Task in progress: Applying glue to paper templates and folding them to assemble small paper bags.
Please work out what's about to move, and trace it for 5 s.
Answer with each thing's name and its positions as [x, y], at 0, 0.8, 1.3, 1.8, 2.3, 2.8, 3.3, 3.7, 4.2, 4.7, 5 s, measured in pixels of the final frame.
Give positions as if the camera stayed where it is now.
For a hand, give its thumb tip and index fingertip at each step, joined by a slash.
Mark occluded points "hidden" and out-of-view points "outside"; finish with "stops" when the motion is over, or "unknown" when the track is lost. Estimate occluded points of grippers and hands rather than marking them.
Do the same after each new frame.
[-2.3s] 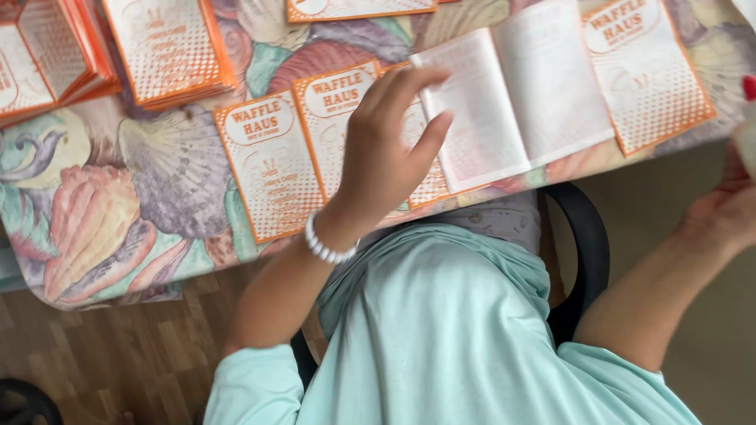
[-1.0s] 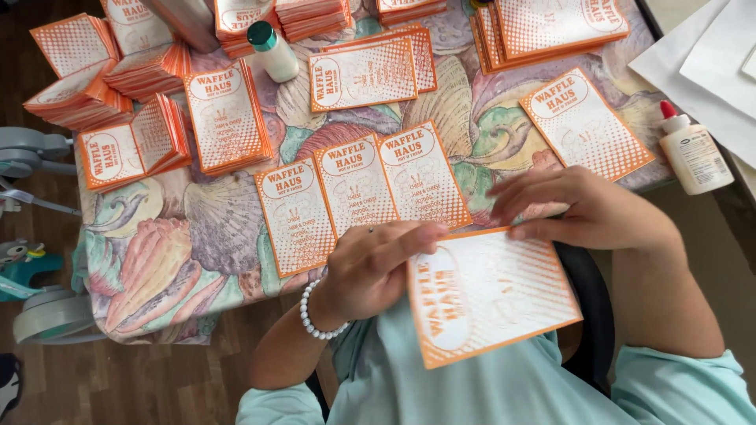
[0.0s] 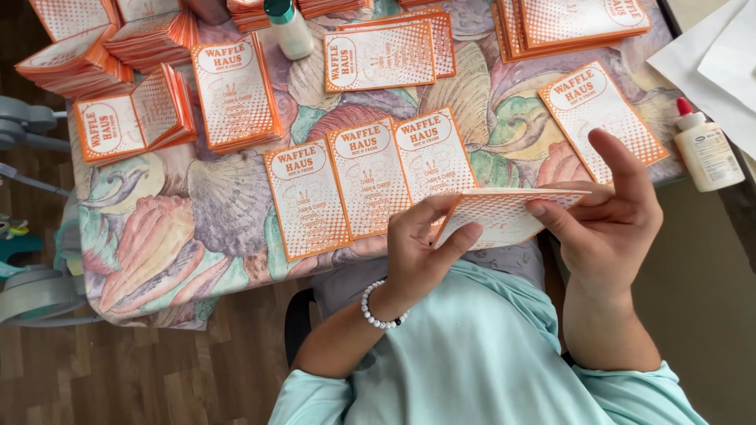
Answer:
orange and white Waffle Haus paper bag template: [510, 215] [511, 218] [508, 221] [477, 230] [466, 225] [473, 209] [485, 209] [510, 208] [509, 205] [518, 201] [520, 205]
left hand: [477, 226]/[469, 204] [464, 207]/[466, 198] [460, 212]/[460, 203] [471, 219]/[472, 210] [437, 208]/[439, 207] [332, 198]/[363, 185] [433, 193]/[434, 189] [422, 195]/[423, 191] [423, 187]/[421, 180] [422, 195]/[421, 193] [424, 197]/[423, 196]
right hand: [531, 205]/[599, 141] [544, 206]/[620, 139] [558, 202]/[605, 148] [485, 207]/[490, 207] [613, 162]/[601, 174] [516, 171]/[557, 117] [497, 182]/[557, 95] [555, 213]/[605, 108] [575, 196]/[637, 117] [596, 177]/[663, 121] [605, 174]/[673, 121]

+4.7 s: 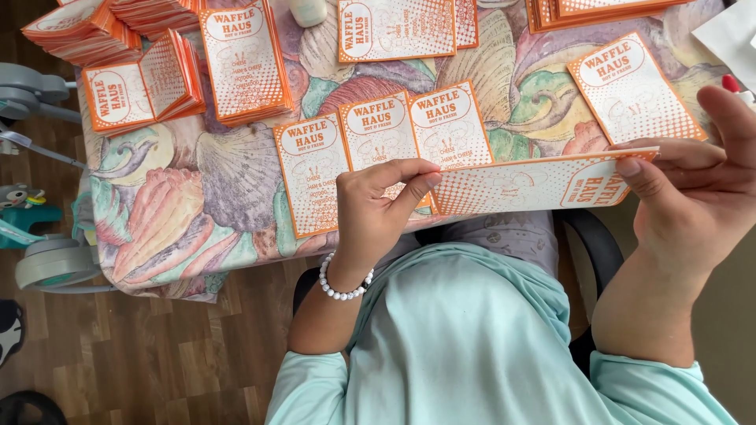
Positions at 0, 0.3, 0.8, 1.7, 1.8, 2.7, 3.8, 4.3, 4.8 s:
orange and white Waffle Haus paper bag template: [537, 184] [547, 188] [508, 196] [446, 198] [448, 199] [467, 214] [435, 183] [413, 220] [409, 190]
left hand: [435, 175]/[434, 172] [437, 177]/[436, 176] [446, 182]/[445, 175] [381, 177]/[381, 179] [382, 178]/[380, 180] [400, 195]/[396, 190] [359, 176]/[356, 180] [399, 192]/[397, 191] [318, 184]/[317, 192]
right hand: [624, 160]/[706, 100] [635, 157]/[718, 99] [673, 150]/[664, 115] unknown

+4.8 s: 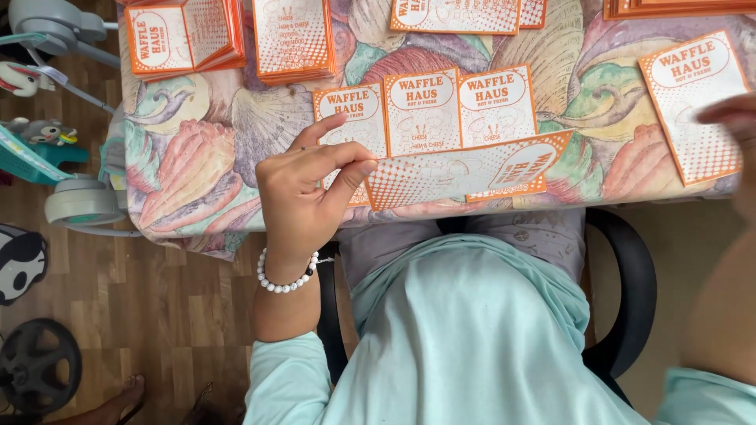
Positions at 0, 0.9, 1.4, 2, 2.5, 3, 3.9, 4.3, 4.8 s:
orange and white Waffle Haus paper bag template: [467, 172] [515, 178] [521, 184] [729, 105] [731, 97] stops
left hand: [370, 154]/[366, 163] [417, 168]/[410, 171] [422, 160]/[418, 164] [504, 186]/[504, 194] [527, 201]/[527, 193] [632, 207]/[680, 112] [535, 190]/[526, 194] [556, 211]/[508, 207] [527, 200]/[525, 193]
right hand: [747, 126]/[704, 126] [617, 143]/[642, 108] outside/[750, 175] [748, 113]/outside unknown

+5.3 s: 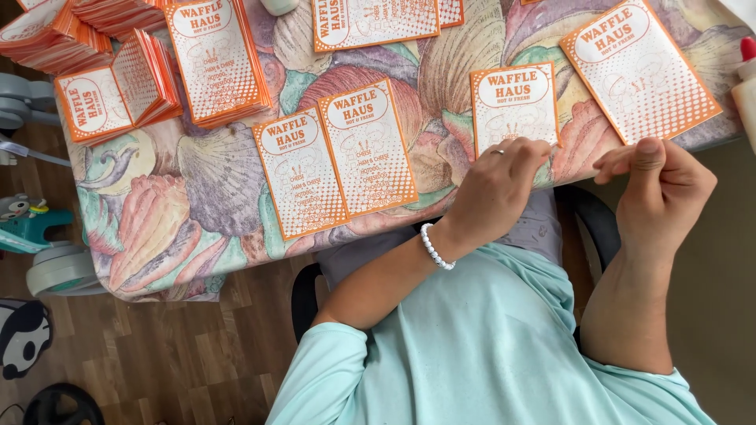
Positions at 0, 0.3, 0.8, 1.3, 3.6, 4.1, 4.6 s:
orange and white Waffle Haus paper bag template: [515, 118] [520, 112] [526, 117] [495, 100] stops
white glue bottle with red cap: [747, 97] [747, 97] [747, 97] hidden hidden hidden [702, 166]
left hand: [532, 160]/[548, 153] [536, 151]/[533, 150] [520, 138]/[521, 136] [438, 161]/[427, 155] [454, 223]/[447, 183] stops
right hand: [648, 136]/[614, 174] [599, 146]/[613, 154] [537, 158]/[561, 129] [500, 181]/[497, 166] unknown

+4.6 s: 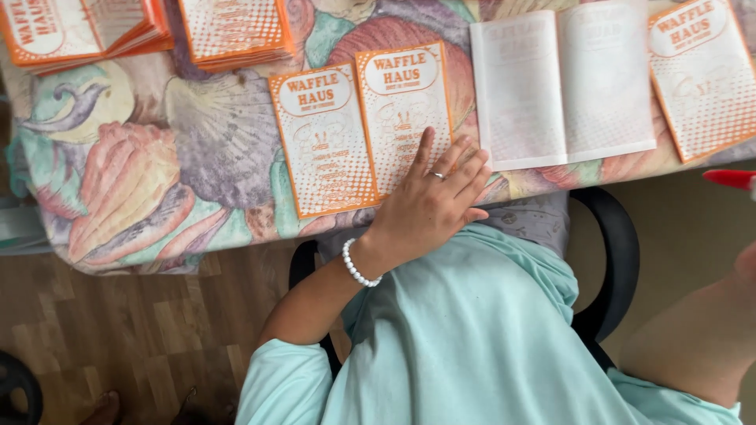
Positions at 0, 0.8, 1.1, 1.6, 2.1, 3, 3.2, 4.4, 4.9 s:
white glue bottle with red cap: [738, 181] [577, 139] [574, 144] [621, 151] [571, 141] [621, 142] [633, 144] hidden hidden
left hand: [497, 216]/[490, 170] [484, 220]/[492, 173] [486, 216]/[491, 173] [482, 222]/[490, 174] stops
right hand: [719, 189]/[729, 156] [566, 132]/[600, 119] [557, 134]/[594, 126] [612, 159]/[627, 140] [550, 134]/[593, 126] [611, 131]/[614, 128] [629, 130]/[633, 128] unknown

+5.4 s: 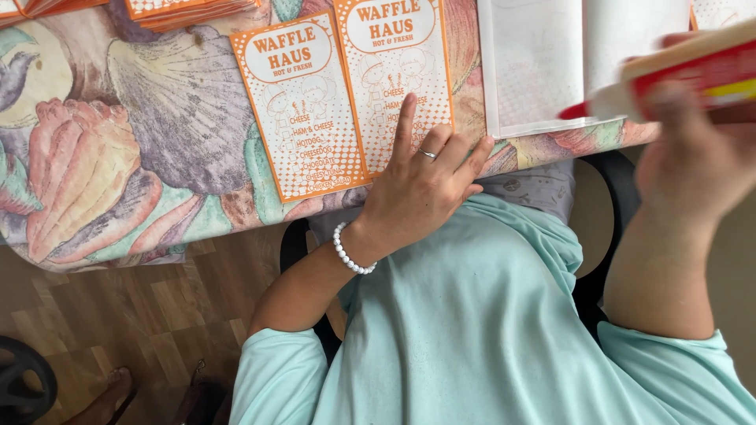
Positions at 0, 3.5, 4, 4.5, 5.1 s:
orange and white Waffle Haus paper bag template: [584, 50] [584, 50] [579, 26] [693, 145] [644, 179]
white glue bottle with red cap: [679, 80] hidden outside outside outside
left hand: [480, 184]/[491, 138] [451, 114]/[415, 86] outside [655, 51]/outside outside

